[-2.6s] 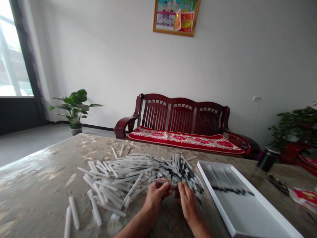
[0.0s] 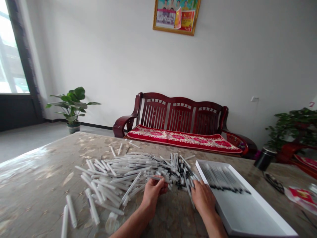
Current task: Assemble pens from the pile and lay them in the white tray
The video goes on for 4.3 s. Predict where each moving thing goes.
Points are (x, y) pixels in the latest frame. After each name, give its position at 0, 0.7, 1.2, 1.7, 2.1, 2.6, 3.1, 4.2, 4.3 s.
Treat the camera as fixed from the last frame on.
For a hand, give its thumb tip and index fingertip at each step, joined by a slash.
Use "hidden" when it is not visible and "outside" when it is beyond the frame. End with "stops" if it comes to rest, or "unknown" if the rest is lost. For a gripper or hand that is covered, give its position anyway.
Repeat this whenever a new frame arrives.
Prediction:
translucent pen: (157, 178) (159, 177) (160, 179) (160, 174) (167, 178) (170, 184) (170, 186) (174, 188) (175, 188)
left hand: (166, 177)/(162, 179) (165, 177)/(161, 178) (167, 179)/(162, 179) (165, 180)/(166, 181) (164, 181)/(167, 181) (166, 187)/(169, 184) (166, 188)/(170, 184) (169, 189)/(172, 189) (170, 190)/(173, 190)
right hand: (196, 187)/(193, 184) (191, 185)/(187, 182) (184, 183)/(180, 180) (185, 186)/(181, 182) (184, 189)/(181, 187) (185, 192)/(182, 188) (185, 186)/(183, 184) (180, 188)/(177, 189) (180, 190)/(178, 191)

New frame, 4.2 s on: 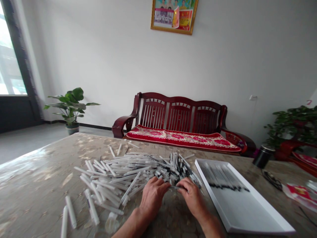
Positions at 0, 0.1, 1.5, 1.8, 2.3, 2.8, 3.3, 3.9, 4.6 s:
translucent pen: (173, 187) (174, 187) (206, 188) (219, 177) (215, 175) hidden hidden hidden hidden
left hand: (168, 189)/(172, 188) (169, 189)/(172, 189) (175, 190)/(174, 188) (175, 190)/(174, 188) (169, 186)/(170, 184) (168, 187)/(170, 185) stops
right hand: (179, 187)/(176, 188) (179, 189)/(177, 190) (205, 191)/(206, 193) (219, 179)/(218, 179) (218, 176)/(218, 179) (194, 188)/(190, 183) (195, 190)/(190, 182) (198, 191)/(194, 189) (189, 191)/(189, 193)

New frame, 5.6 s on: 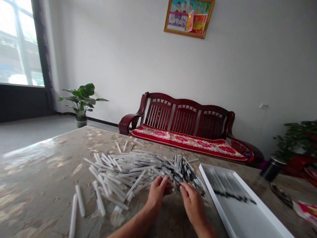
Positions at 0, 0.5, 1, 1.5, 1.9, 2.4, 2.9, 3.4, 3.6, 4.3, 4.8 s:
translucent pen: (169, 180) (160, 175) (168, 180) (169, 187) (164, 179) (163, 179) (164, 180) (167, 183) stops
left hand: (170, 176)/(169, 180) (163, 174)/(163, 175) (171, 177)/(169, 181) (180, 189)/(176, 190) (171, 178)/(168, 182) (173, 180)/(170, 183) (174, 181)/(170, 182) (176, 184)/(171, 183) (176, 184)/(171, 184) (177, 186)/(172, 186) (178, 187)/(173, 187)
right hand: (182, 186)/(177, 184) (183, 189)/(178, 188) (184, 190)/(179, 187) (186, 187)/(182, 172) (206, 193)/(198, 189) (205, 195)/(200, 195) (182, 188)/(181, 186) (182, 188)/(182, 187) (182, 188)/(182, 187) (182, 190)/(179, 185) (181, 190)/(180, 182)

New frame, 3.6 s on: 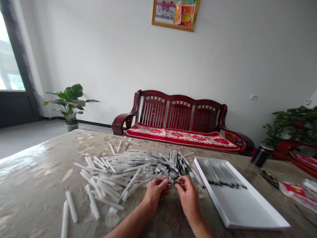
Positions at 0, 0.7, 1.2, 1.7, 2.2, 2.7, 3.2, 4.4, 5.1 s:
translucent pen: (162, 179) (163, 180) (163, 181) (164, 181) (163, 181) (163, 181) (163, 181) (160, 175) (158, 174)
left hand: (171, 180)/(166, 179) (172, 181)/(167, 181) (172, 182)/(168, 182) (172, 181)/(167, 182) (173, 182)/(168, 182) (173, 182)/(168, 183) (173, 181)/(169, 183) (170, 178)/(168, 180) (165, 175)/(163, 175)
right hand: (177, 183)/(177, 181) (177, 184)/(175, 180) (176, 185)/(175, 177) (176, 183)/(175, 186) (176, 183)/(176, 193) (176, 183)/(175, 191) (176, 182)/(175, 193) (192, 179)/(187, 173) (187, 177)/(186, 174)

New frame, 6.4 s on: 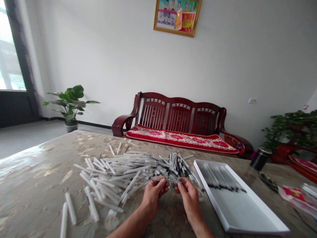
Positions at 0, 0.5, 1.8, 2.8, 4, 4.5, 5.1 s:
translucent pen: (164, 180) (170, 183) (207, 169) hidden hidden hidden hidden
left hand: (167, 179)/(164, 179) (170, 182)/(168, 183) (172, 196)/(174, 193) (165, 190)/(170, 188) (164, 192)/(170, 187) (164, 191)/(170, 188) (167, 181)/(169, 179)
right hand: (178, 181)/(178, 180) (180, 185)/(179, 185) (202, 164)/(204, 170) (192, 189)/(187, 182) (177, 163)/(178, 164) (177, 163)/(177, 163) (180, 172)/(179, 175)

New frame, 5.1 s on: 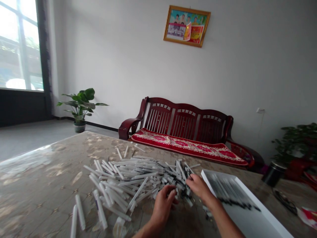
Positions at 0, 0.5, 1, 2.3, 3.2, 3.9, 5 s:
translucent pen: (183, 174) (171, 189) (169, 188) (170, 188) (169, 187) (171, 189) (175, 193)
left hand: (175, 190)/(177, 188) (167, 179)/(166, 183) (169, 180)/(166, 183) (174, 186)/(171, 189) (172, 185)/(169, 186) (176, 187)/(171, 188) (178, 191)/(174, 191)
right hand: (188, 181)/(187, 184) (182, 193)/(176, 193) (183, 197)/(177, 200) (201, 191)/(196, 189) (184, 192)/(185, 191) (183, 194)/(183, 193) (186, 192)/(182, 203)

